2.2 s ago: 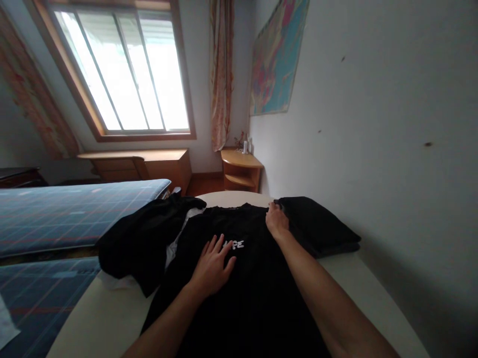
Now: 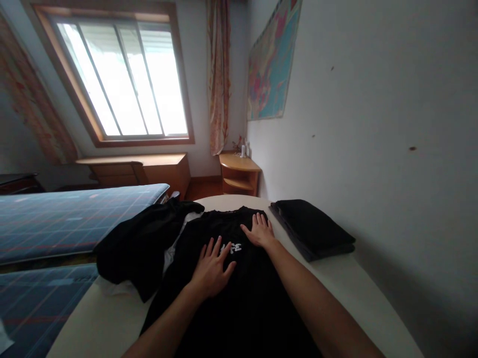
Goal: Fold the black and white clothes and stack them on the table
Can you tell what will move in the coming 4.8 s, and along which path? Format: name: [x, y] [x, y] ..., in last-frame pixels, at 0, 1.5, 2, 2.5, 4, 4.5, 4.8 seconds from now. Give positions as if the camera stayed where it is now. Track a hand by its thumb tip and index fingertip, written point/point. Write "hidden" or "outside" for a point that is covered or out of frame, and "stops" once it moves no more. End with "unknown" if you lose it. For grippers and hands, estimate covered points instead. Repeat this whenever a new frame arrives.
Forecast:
black printed T-shirt: [231, 276] [231, 287] [231, 288] [231, 290] [230, 303] stops
right hand: [242, 225]/[255, 215] [290, 250]/[279, 244] [290, 252]/[279, 243] [292, 253]/[281, 241] outside outside outside

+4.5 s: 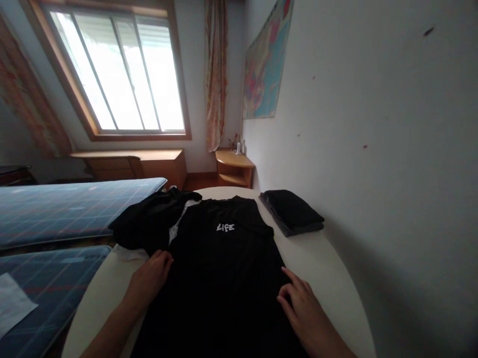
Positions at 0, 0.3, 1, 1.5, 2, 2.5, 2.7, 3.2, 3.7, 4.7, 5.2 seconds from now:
left hand: [170, 260]/[171, 264] [165, 257]/[166, 262] [168, 259]/[168, 261] [167, 259]/[164, 258] [165, 258]/[164, 258] [164, 257]/[165, 258] [167, 258]/[167, 255] [169, 258]/[171, 252] stops
right hand: [282, 297]/[281, 302] [277, 294]/[276, 299] [285, 289]/[278, 271] [284, 293]/[284, 300] [299, 287]/[295, 285] [301, 289]/[299, 294] [288, 288]/[287, 293] [279, 287]/[278, 285] [298, 276]/[299, 283] [306, 291]/[308, 302] [308, 292]/[308, 283]

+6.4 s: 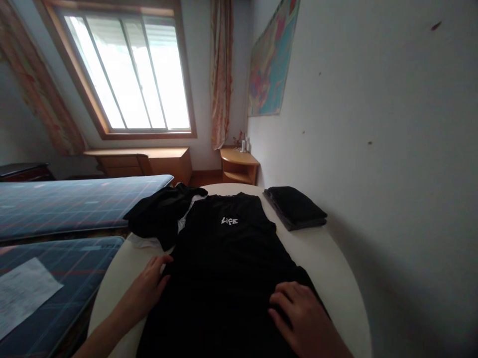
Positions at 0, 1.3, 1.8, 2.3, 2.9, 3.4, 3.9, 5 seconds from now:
black printed T-shirt: [229, 258] [229, 261] [230, 260] [232, 258] [233, 253] [229, 252] [228, 251] [221, 250]
left hand: [165, 275]/[171, 262] [180, 248]/[175, 247] [175, 248]/[178, 244] [224, 256]/[223, 245] [251, 229]/[249, 225] [262, 212]/[262, 206] [260, 209]/[257, 204] [244, 207]/[243, 201]

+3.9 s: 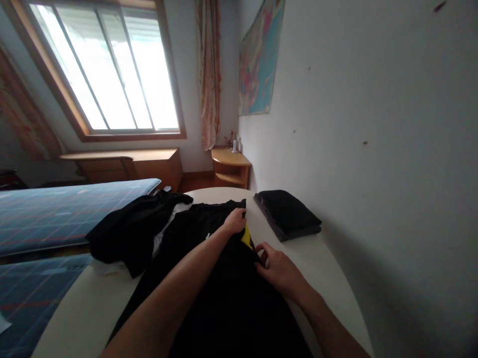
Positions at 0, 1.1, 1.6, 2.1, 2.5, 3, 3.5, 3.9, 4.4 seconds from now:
black printed T-shirt: [213, 271] [204, 271] [203, 271] [202, 270] [205, 266] [218, 255] [222, 255] [221, 263] [218, 271]
left hand: [249, 217]/[247, 211] [233, 215]/[232, 208] [232, 223]/[231, 213] [235, 226]/[229, 216] [239, 221]/[233, 211] [248, 210]/[241, 203] [245, 215]/[241, 209] [235, 250]/[238, 237] [238, 345]/[249, 294]
right hand: [258, 266]/[254, 254] [245, 333]/[226, 307] [241, 355]/[223, 344] [224, 332]/[211, 306] [235, 301]/[224, 296] [250, 269]/[242, 264] [248, 307]/[256, 294] [270, 337]/[258, 321] [282, 326]/[266, 293]

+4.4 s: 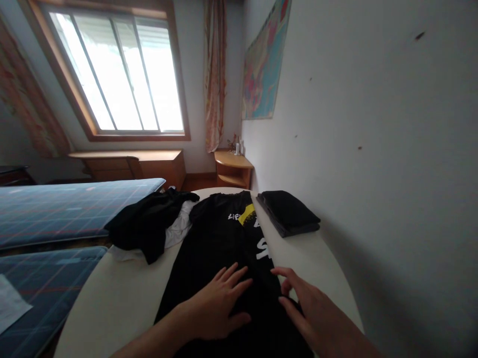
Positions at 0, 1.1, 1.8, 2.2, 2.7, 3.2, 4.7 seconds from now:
left hand: [245, 320]/[254, 280] [252, 323]/[255, 320] [254, 325]/[257, 316] [248, 304]/[255, 296] [246, 303]/[253, 296] [242, 300]/[254, 292] [186, 246]/[187, 248]
right hand: [283, 302]/[269, 277] [243, 224]/[244, 224] [242, 223]/[237, 223] [249, 229]/[244, 230] [245, 227]/[246, 230] [237, 224]/[236, 226] [259, 235]/[261, 239]

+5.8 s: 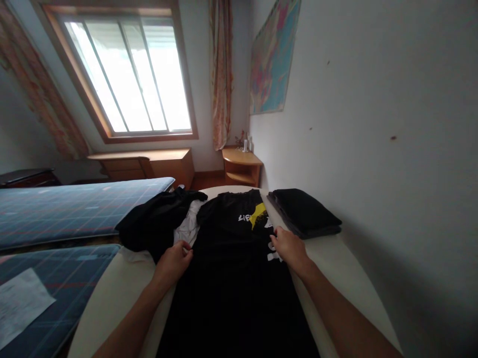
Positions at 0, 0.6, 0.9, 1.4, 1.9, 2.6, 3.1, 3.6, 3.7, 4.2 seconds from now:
black printed T-shirt: [235, 262] [235, 260] [235, 259] [235, 257] [237, 259] [239, 262] [247, 262] [250, 262] stops
left hand: [190, 251]/[190, 252] [199, 230]/[201, 232] [204, 231]/[204, 234] [195, 226]/[194, 229] [198, 233]/[193, 235] [191, 256]/[190, 258] [199, 259]/[196, 254] [202, 263]/[199, 264] [203, 262]/[198, 265] [205, 255]/[204, 254]
right hand: [272, 237]/[275, 237] [269, 222]/[271, 225] [270, 223]/[271, 224] [272, 221]/[273, 222] [273, 229]/[277, 231] [290, 264]/[292, 268] [296, 258]/[300, 259] [307, 272]/[308, 261] [303, 273]/[303, 261] outside/[241, 357]

